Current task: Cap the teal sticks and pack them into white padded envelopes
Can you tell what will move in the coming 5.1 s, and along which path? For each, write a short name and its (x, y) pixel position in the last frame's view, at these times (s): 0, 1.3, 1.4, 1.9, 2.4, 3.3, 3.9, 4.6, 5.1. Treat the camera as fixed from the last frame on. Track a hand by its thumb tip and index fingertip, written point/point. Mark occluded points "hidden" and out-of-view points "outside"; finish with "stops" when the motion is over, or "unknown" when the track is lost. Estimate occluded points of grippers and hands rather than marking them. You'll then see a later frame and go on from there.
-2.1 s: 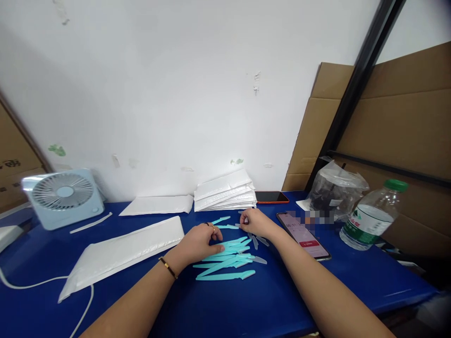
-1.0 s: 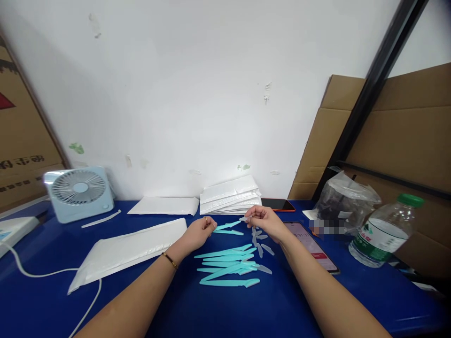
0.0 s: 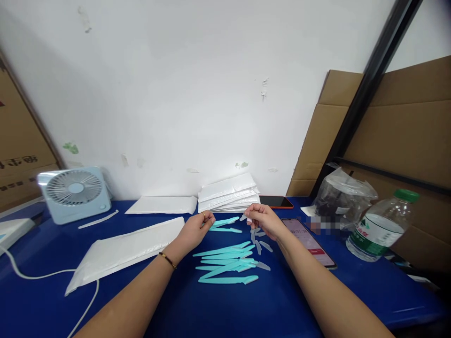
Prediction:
teal stick: hidden (223, 244) (223, 244) (223, 244) (223, 244) (226, 234) (228, 235) hidden hidden
clear plastic cap: hidden (251, 233) (249, 231) (240, 216) (237, 224) hidden hidden hidden hidden
left hand: (215, 218)/(213, 226) (221, 237)/(217, 240) (219, 231)/(216, 234) (216, 224)/(214, 227) (218, 227)/(217, 228) (216, 236)/(216, 235) (218, 236)/(216, 238) (225, 250)/(223, 251) (221, 242)/(219, 244)
right hand: (245, 213)/(246, 216) (259, 234)/(255, 233) (257, 230)/(253, 230) (247, 211)/(247, 214) (240, 220)/(240, 223) (250, 230)/(251, 229) (243, 237)/(241, 237) (264, 249)/(259, 246) (254, 238)/(252, 235)

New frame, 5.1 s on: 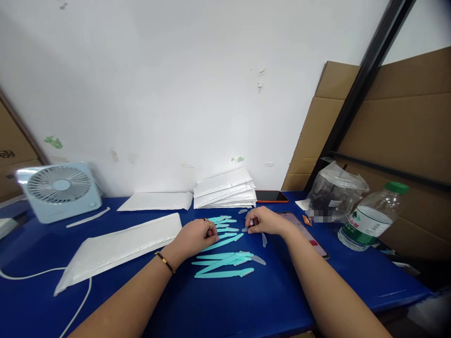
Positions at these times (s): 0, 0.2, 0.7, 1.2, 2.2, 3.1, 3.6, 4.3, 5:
clear plastic cap: (259, 260) (259, 260) (259, 260) (259, 260) (259, 260) (257, 253) (246, 232) hidden hidden
left hand: (217, 238)/(215, 240) (217, 240)/(214, 241) (220, 238)/(217, 239) (223, 245)/(219, 241) (219, 242)/(217, 243) (226, 254)/(222, 255) (219, 240)/(218, 239) (224, 240)/(224, 238) (225, 248)/(223, 247)
right hand: (249, 233)/(248, 229) (249, 229)/(248, 230) (242, 236)/(241, 234) (268, 243)/(258, 237) (248, 239)/(243, 239) (264, 258)/(259, 252) (254, 235)/(248, 233) (259, 220)/(253, 219) (256, 240)/(254, 236)

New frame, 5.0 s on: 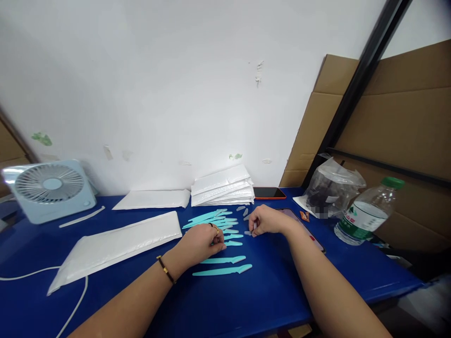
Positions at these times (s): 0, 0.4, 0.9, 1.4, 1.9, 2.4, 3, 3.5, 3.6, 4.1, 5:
teal stick: (222, 260) (222, 260) (222, 260) (222, 260) (222, 260) (229, 248) (229, 241) (226, 243) (226, 243) (226, 241) hidden
teal stick: (222, 271) (222, 271) (222, 271) (222, 271) (222, 271) (222, 271) (222, 271) (222, 271) (222, 271) (222, 271) (220, 221)
left hand: (223, 245)/(221, 245) (219, 238)/(218, 241) (222, 248)/(218, 248) (223, 248)/(218, 248) (222, 240)/(221, 239) (223, 256)/(218, 254) (219, 245)/(221, 244) (217, 242)/(218, 245) (218, 243)/(219, 245) (218, 245)/(219, 244) (214, 229)/(218, 231)
right hand: (254, 237)/(252, 233) (242, 232)/(241, 231) (257, 232)/(256, 230) (252, 241)/(248, 242) (245, 230)/(242, 232) (256, 228)/(254, 226) (246, 243)/(245, 239) (245, 244)/(244, 239) (243, 244)/(243, 240) (239, 245)/(237, 243) (245, 214)/(242, 214)

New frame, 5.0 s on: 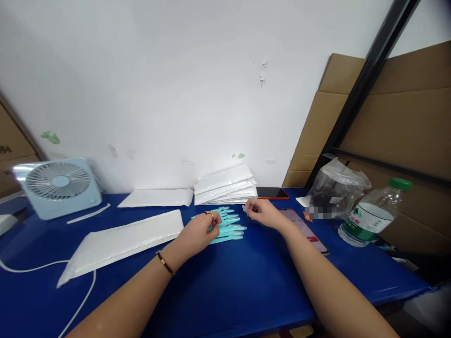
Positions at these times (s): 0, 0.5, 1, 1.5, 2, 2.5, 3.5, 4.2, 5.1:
white padded envelope: (123, 242) (123, 242) (123, 242) (123, 242) (123, 242) (123, 242) (123, 242) (120, 246) (184, 228)
bunch of teal sticks: (225, 225) (225, 225) (224, 222) (225, 233) (230, 238) (238, 246) (251, 268) (253, 271) (263, 252)
left hand: (217, 227)/(221, 230) (216, 221)/(218, 224) (218, 234)/(216, 211) (219, 237)/(218, 229) (236, 227)/(236, 221) (234, 232)/(235, 227) (230, 213)/(238, 191) (190, 235)/(185, 209) (153, 224)/(129, 211)
right hand: (247, 213)/(245, 213) (238, 218)/(237, 220) (236, 241)/(228, 204) (237, 234)/(231, 228) (213, 209)/(214, 214) (237, 250)/(234, 239) (225, 253)/(229, 258) (226, 249)/(220, 242) (236, 236)/(234, 233)

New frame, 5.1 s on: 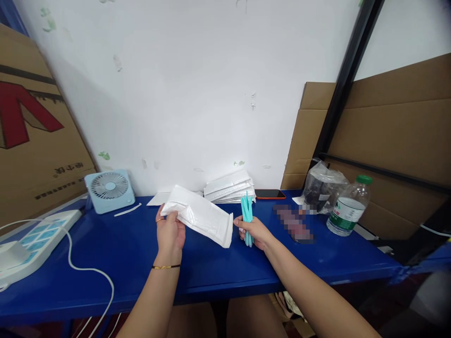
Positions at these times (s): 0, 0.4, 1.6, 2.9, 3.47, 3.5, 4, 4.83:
white padded envelope: (198, 216) (210, 231) (213, 225) (215, 195) (182, 194) (172, 192) (157, 190) (161, 191)
white padded envelope: (226, 180) (226, 180) (226, 180) (226, 180) (226, 180) (226, 180) (226, 180) (216, 179)
left hand: (178, 211)/(162, 203) (213, 258)/(222, 214) (227, 235)/(233, 214) (212, 195)/(211, 180) (199, 216)/(194, 203) (195, 217)/(189, 205) (153, 228)/(134, 218) (200, 219)/(206, 215)
right hand: (235, 221)/(235, 221) (244, 223)/(246, 224) (240, 220)/(236, 210) (231, 187)/(233, 185) (224, 201)/(231, 206) (221, 194)/(228, 199) (188, 182)/(189, 184) (231, 174)/(228, 173)

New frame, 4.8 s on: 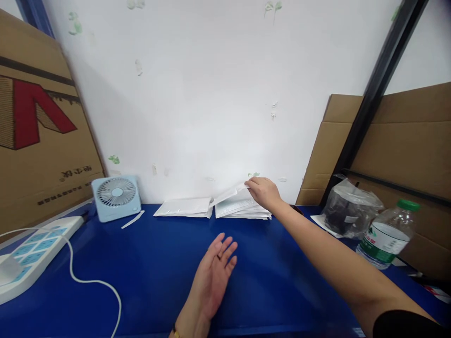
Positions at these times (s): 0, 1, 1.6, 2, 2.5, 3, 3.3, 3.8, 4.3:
white padded envelope: (233, 192) (226, 215) (205, 228) (201, 213) (186, 192) (180, 194) (176, 196) (196, 203) (172, 232)
bunch of teal sticks: hidden hidden (264, 247) (256, 247) (245, 251) stops
left hand: (220, 241)/(224, 234) (228, 202)/(214, 187) (198, 212)/(191, 208) (203, 199)/(199, 191) (193, 179)/(190, 169) (196, 210)/(185, 187) (186, 188)/(180, 178) (194, 183)/(188, 177) unknown
right hand: (251, 188)/(247, 186) (258, 235)/(251, 230) (279, 228)/(277, 227) (273, 225)/(271, 224) (261, 232)/(257, 231) (261, 233)/(261, 228) (269, 231)/(267, 228) (263, 237)/(261, 233) (277, 277)/(262, 231)

